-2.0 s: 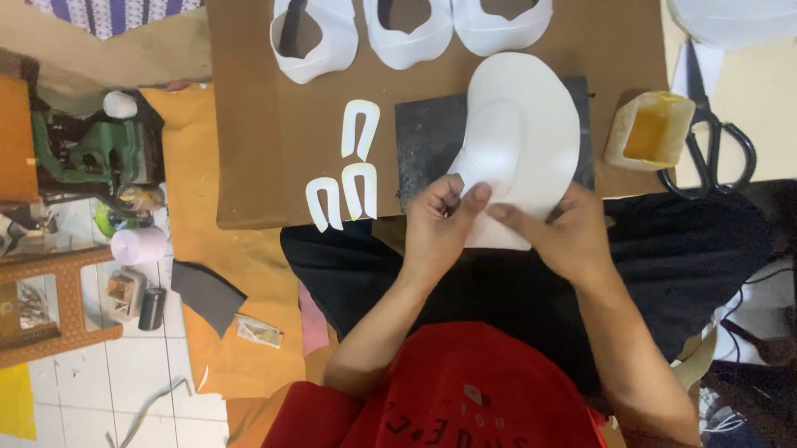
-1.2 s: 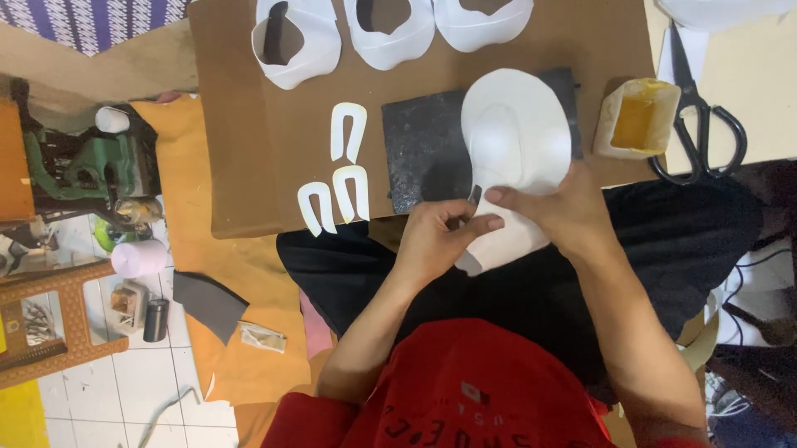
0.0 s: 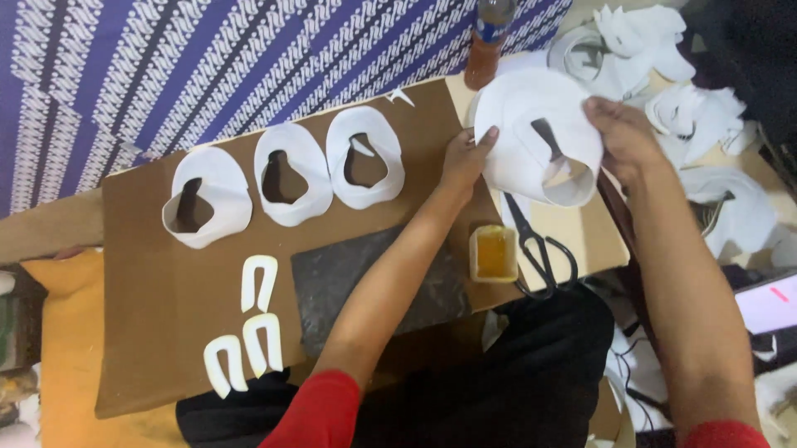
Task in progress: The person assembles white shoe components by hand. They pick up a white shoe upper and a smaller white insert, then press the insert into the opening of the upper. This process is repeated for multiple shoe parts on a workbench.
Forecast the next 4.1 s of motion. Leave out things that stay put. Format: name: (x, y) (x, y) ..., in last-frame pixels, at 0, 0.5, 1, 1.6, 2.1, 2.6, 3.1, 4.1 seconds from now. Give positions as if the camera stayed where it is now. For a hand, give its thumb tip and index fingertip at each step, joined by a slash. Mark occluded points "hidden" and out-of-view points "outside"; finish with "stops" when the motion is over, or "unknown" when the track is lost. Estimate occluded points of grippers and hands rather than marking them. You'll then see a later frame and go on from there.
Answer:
white shoe upper: (539, 134) (510, 132) (477, 177) stops
white shoe upper: (208, 195) (208, 195) (208, 195) (314, 294) (365, 287) (354, 293) (354, 293) (361, 292)
white U-shaped insert: (259, 281) (259, 281) (259, 281) (259, 281) (259, 281) (259, 281) (255, 281) (455, 417)
left hand: (494, 130)/(489, 130) (491, 139)/(464, 131) (209, 246)/(192, 232) (333, 362)/(327, 344) (306, 297)/(326, 297) (274, 288)/(264, 280) (246, 277)/(241, 273) (334, 278)/(333, 277)
right hand: (583, 104)/(578, 106) (552, 113)/(553, 115) (527, 216)/(526, 214) (397, 259)/(353, 273) (389, 283)/(383, 260) (398, 276)/(406, 251) (413, 299)/(417, 283) (427, 416)/(425, 385)

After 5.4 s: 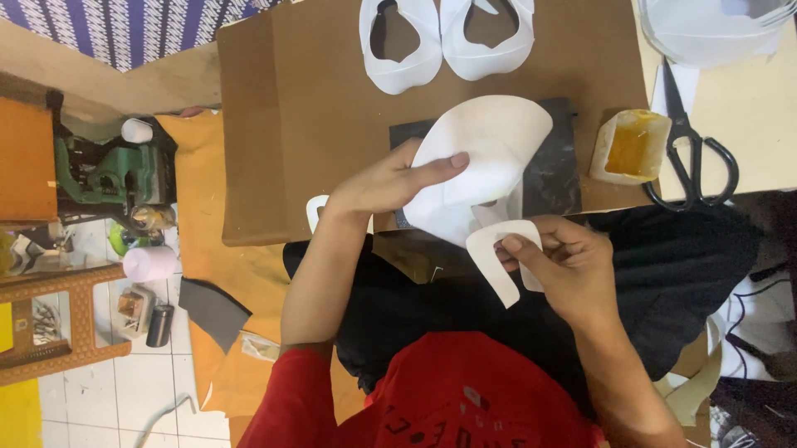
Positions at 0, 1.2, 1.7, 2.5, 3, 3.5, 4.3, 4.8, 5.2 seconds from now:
white shoe upper: (479, 165) (485, 200) (484, 200) (473, 221) (469, 198) (470, 205) (469, 226) stops
white U-shaped insert: (504, 253) (496, 271) (496, 267) (496, 268) (517, 246) (544, 252) (513, 268) (518, 258) (518, 254)
left hand: (460, 160)/(477, 177) (470, 210)/(485, 223) (465, 213)/(491, 213) (463, 280)/(485, 227) (460, 240)/(447, 217) (425, 245)/(450, 213) (471, 248)/(471, 226) (468, 252)/(433, 249) (466, 255)/(437, 256)
right hand: (508, 238)/(511, 233) (503, 256)/(505, 257) (499, 253)/(507, 253) (489, 257)/(515, 253) (498, 266)/(507, 240) (486, 244)/(513, 237) (494, 252)/(500, 243) (492, 254)/(500, 243) (487, 262)/(502, 247)

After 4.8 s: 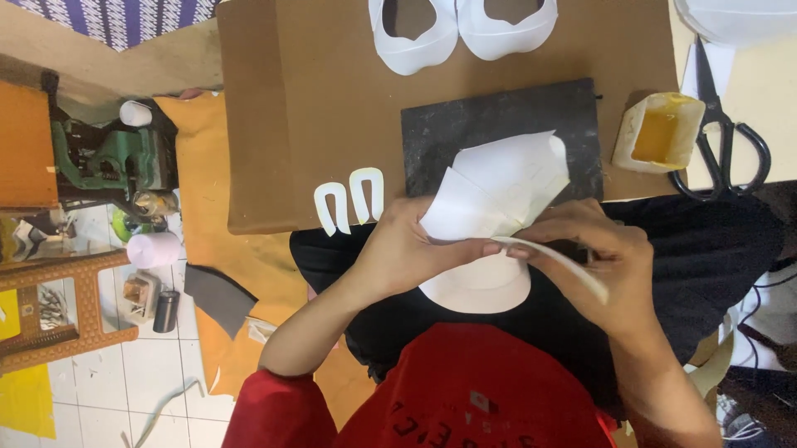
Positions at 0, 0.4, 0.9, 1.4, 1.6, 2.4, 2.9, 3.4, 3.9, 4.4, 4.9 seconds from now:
white shoe upper: (491, 218) (492, 216) (479, 226) (480, 227) (479, 222) (485, 214) (486, 220) (483, 231) (481, 235) (496, 218) (503, 225)
white U-shaped insert: (552, 259) (551, 254) (537, 252) (541, 245) (533, 248) (520, 242) (519, 255) (514, 263) (534, 272) hidden hidden
left hand: (493, 250)/(455, 245) (490, 253)/(459, 253) (486, 268)/(485, 232) (490, 256)/(473, 245) (500, 264)/(488, 234) (475, 262)/(475, 227) (474, 278)/(437, 273) (470, 286)/(437, 275) (474, 279)/(463, 243) (494, 258)/(485, 239) (493, 259)/(498, 228)
right hand: (517, 251)/(525, 239) (510, 259)/(528, 244) (504, 252)/(519, 244) (506, 248)/(525, 244) (502, 250)/(520, 247) (513, 251)/(535, 238) (527, 268)/(546, 258) (526, 261)/(557, 259) (532, 236)/(535, 235) (513, 238)/(576, 164) (508, 230)/(553, 145)

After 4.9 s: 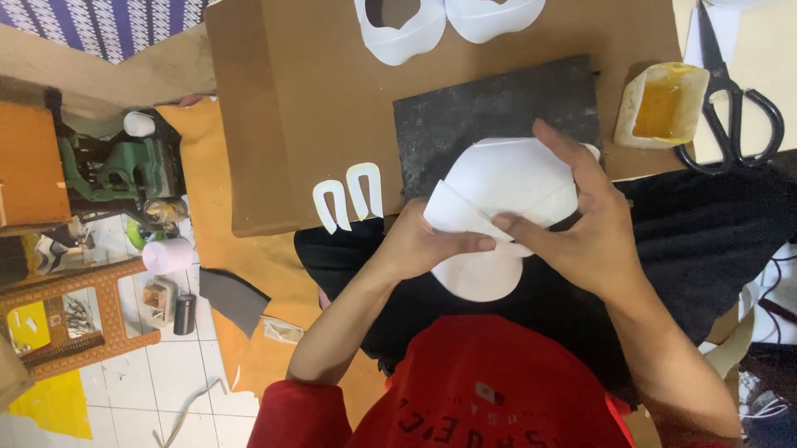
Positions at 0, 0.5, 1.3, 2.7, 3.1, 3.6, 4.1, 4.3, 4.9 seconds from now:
white shoe upper: (496, 214) (484, 219) (485, 218) (456, 181) (459, 185) (454, 187) (475, 185) stops
white U-shaped insert: hidden hidden hidden (499, 216) (505, 228) (492, 226) (505, 238) (518, 233) (520, 246)
left hand: (488, 249)/(493, 217) (480, 225)/(489, 195) (482, 247)/(477, 236) (449, 211)/(461, 194) (453, 220)/(467, 204) (465, 218)/(463, 197) (489, 193)/(466, 206) (490, 195)/(480, 203) (498, 209)/(476, 218)
right hand: (501, 219)/(541, 128) (493, 234)/(512, 146) (518, 215)/(575, 136) (504, 224)/(499, 211) (507, 226)/(497, 217) (492, 258)/(492, 211) (502, 211)/(518, 193) (502, 195)/(510, 188) (500, 201)/(513, 197)

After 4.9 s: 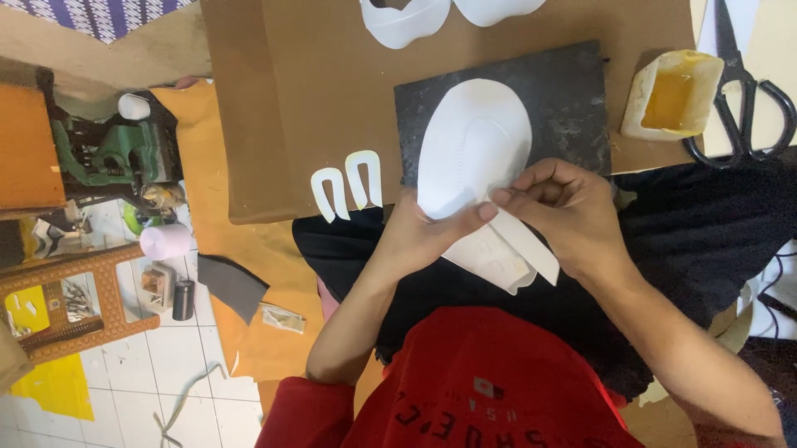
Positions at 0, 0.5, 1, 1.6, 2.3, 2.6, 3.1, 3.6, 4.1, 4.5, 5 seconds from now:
white shoe upper: (477, 184) (475, 181) (479, 170) (475, 168) (468, 165) (466, 157) (446, 149) (460, 123) (455, 139) (456, 133) (428, 160)
white U-shaped insert: (521, 240) (513, 227) (510, 222) (511, 218) (508, 197) (506, 192) (483, 172) hidden hidden hidden (463, 156)
left hand: (500, 204)/(477, 211) (488, 183)/(469, 184) (500, 176)/(475, 173) (485, 174)/(470, 183) (495, 183)/(454, 156) (488, 183)/(442, 158) (474, 159)/(420, 132) (472, 149)/(465, 150) (470, 171)/(461, 152) (478, 178)/(470, 163) (414, 133)/(379, 137)
right hand: (502, 194)/(515, 190) (501, 202)/(504, 183) (500, 191)/(503, 179) (503, 195)/(505, 186) (512, 196)/(512, 184) (515, 197)/(508, 182) (505, 205)/(492, 190) (479, 166)/(478, 175) (473, 163)/(472, 171) (474, 175)/(474, 161) (483, 183)/(486, 176)

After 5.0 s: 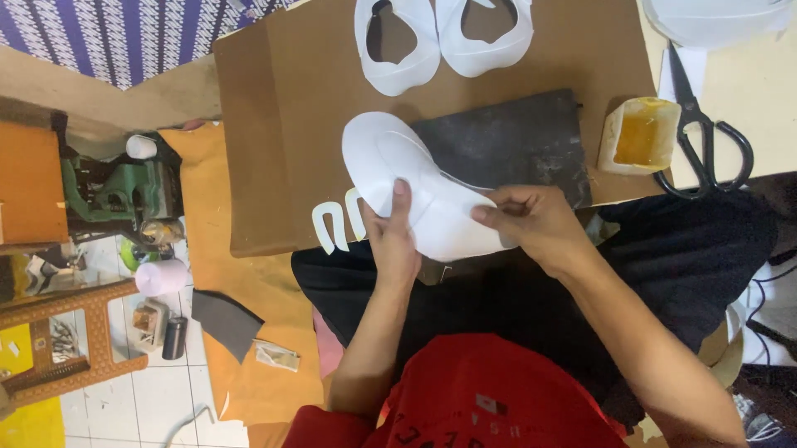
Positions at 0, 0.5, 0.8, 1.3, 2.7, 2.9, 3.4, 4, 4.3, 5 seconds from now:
white shoe upper: (423, 193) (414, 222) (473, 226) (512, 170) (458, 211) (468, 215) (462, 217) (483, 149) (484, 159) (526, 172)
white U-shaped insert: (455, 189) (463, 204) (484, 222) (473, 186) (493, 228) hidden hidden hidden (479, 204) (517, 208)
left hand: (411, 168)/(378, 173) (407, 212)/(407, 179) (434, 253)/(462, 211) (419, 208)/(398, 177) (450, 230)/(451, 199) (453, 233)/(462, 209) (469, 241)/(446, 197) (465, 181)/(386, 100) (471, 190)/(460, 132) (507, 178)/(511, 137)
right hand: (474, 213)/(476, 207) (526, 207)/(507, 197) (564, 147)/(577, 95) (487, 223)/(521, 168) (520, 190)/(562, 152) (499, 201)/(508, 196) (489, 193)/(528, 181) (487, 188)/(506, 159) (530, 202)/(528, 157) (542, 182)/(541, 150)

